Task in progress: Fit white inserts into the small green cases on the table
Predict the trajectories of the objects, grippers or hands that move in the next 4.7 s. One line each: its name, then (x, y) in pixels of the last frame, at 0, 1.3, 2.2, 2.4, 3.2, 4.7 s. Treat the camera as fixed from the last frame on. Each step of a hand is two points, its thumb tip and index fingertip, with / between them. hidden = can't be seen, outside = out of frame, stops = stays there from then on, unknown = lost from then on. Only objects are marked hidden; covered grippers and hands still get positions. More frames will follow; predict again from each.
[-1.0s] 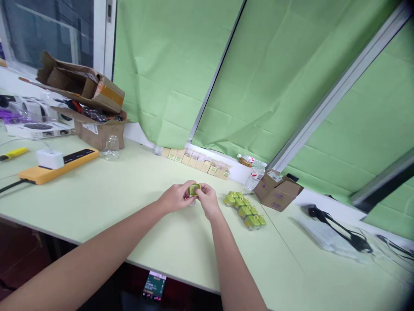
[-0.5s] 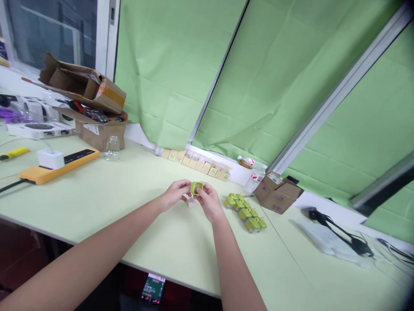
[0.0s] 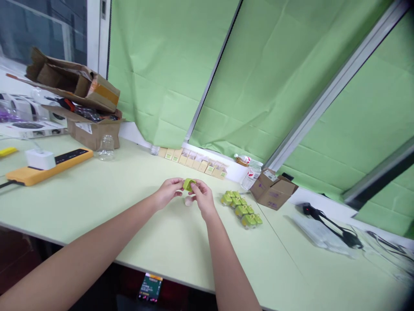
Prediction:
small white insert: (188, 201) (192, 184) (189, 183) (190, 184) (189, 183) hidden
left hand: (187, 182)/(187, 185) (184, 177)/(184, 180) (184, 179)/(184, 181) (185, 179)/(185, 182) (186, 179)/(185, 182) (184, 203)/(187, 189)
right hand: (193, 184)/(192, 182) (192, 186)/(193, 180) (186, 190)/(190, 179) (188, 189)/(191, 180) (187, 189)/(190, 180) (191, 184)/(190, 183)

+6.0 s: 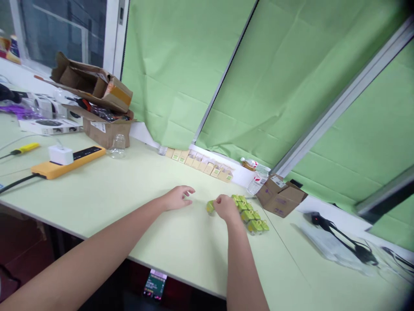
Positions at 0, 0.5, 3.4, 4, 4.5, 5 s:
small green case: (211, 206) (235, 211) hidden hidden hidden hidden
small green case: hidden hidden hidden hidden (231, 208) (194, 198)
left hand: (192, 202)/(195, 193) (190, 203)/(194, 197) (239, 304)/outside (189, 190)/(178, 196) (189, 192)/(178, 196) (197, 208)/(199, 195)
right hand: (216, 203)/(216, 205) (242, 208)/(241, 209) (215, 191)/(214, 203) (235, 199)/(237, 199) (235, 206)/(234, 207) (200, 194)/(199, 196)

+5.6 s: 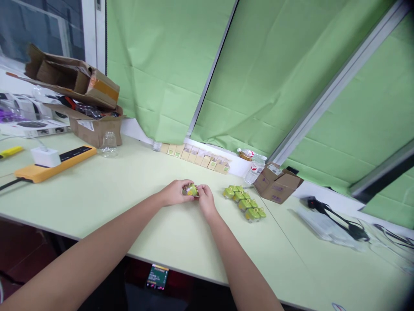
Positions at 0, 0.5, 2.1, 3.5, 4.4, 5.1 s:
small green case: (192, 190) (208, 190) (193, 195) (190, 184) (198, 184) (194, 182)
small white insert: hidden (205, 193) (197, 196) hidden hidden hidden
clear plastic cover: (186, 190) (178, 181) (170, 180) stops
left hand: (194, 199)/(195, 185) (180, 186)/(177, 177) (193, 203)/(203, 188) (191, 183)/(194, 178) (201, 188)/(202, 182) (195, 179)/(196, 183)
right hand: (199, 186)/(198, 189) (209, 184)/(209, 187) unknown

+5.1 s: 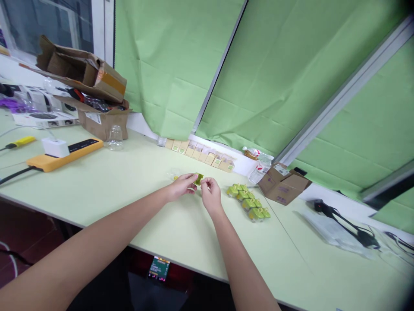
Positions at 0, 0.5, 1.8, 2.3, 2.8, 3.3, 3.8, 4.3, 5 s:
left hand: (200, 175)/(201, 180) (198, 175)/(198, 179) (199, 178)/(199, 181) (198, 176)/(199, 179) (200, 182)/(201, 181) (199, 183)/(201, 182) (195, 186)/(196, 185) (195, 184)/(194, 184) (193, 182)/(192, 182)

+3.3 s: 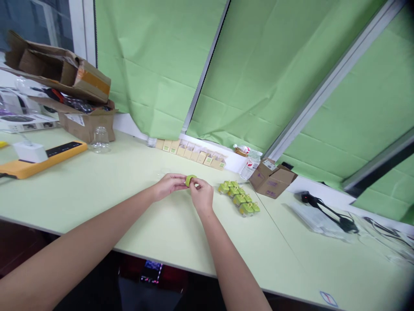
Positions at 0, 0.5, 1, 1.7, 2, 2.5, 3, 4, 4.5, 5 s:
small green case: (190, 180) (186, 183) (185, 181) (185, 179) (188, 180) (191, 176) (189, 177) (187, 183) (186, 184) (183, 184)
left hand: (188, 181)/(190, 180) (185, 184)/(186, 184) (184, 182)/(184, 183) (182, 181)/(182, 181) (185, 183)/(184, 184) (185, 181)/(183, 183) (188, 181)/(186, 182) (182, 184)/(184, 186) (181, 185)/(189, 184) (184, 192)/(196, 183)

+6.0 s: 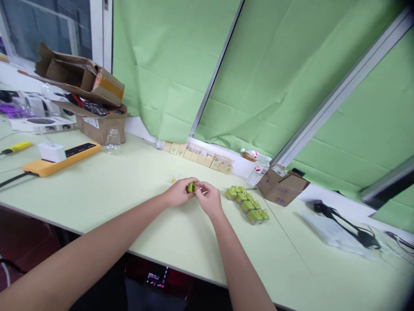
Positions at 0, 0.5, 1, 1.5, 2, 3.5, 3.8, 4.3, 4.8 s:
left hand: (195, 194)/(202, 185) (197, 192)/(201, 180) (192, 192)/(201, 182) (191, 189)/(201, 183) (195, 188)/(200, 178) (196, 192)/(207, 183) (197, 192)/(205, 183) (195, 190)/(200, 178) (191, 189)/(196, 179)
right hand: (197, 189)/(195, 186) (198, 186)/(196, 183) (197, 189)/(192, 190) (196, 189)/(192, 191) (197, 185)/(199, 180) (198, 186)/(199, 185) (197, 187)/(198, 186) (202, 187)/(203, 184) (201, 191)/(204, 187)

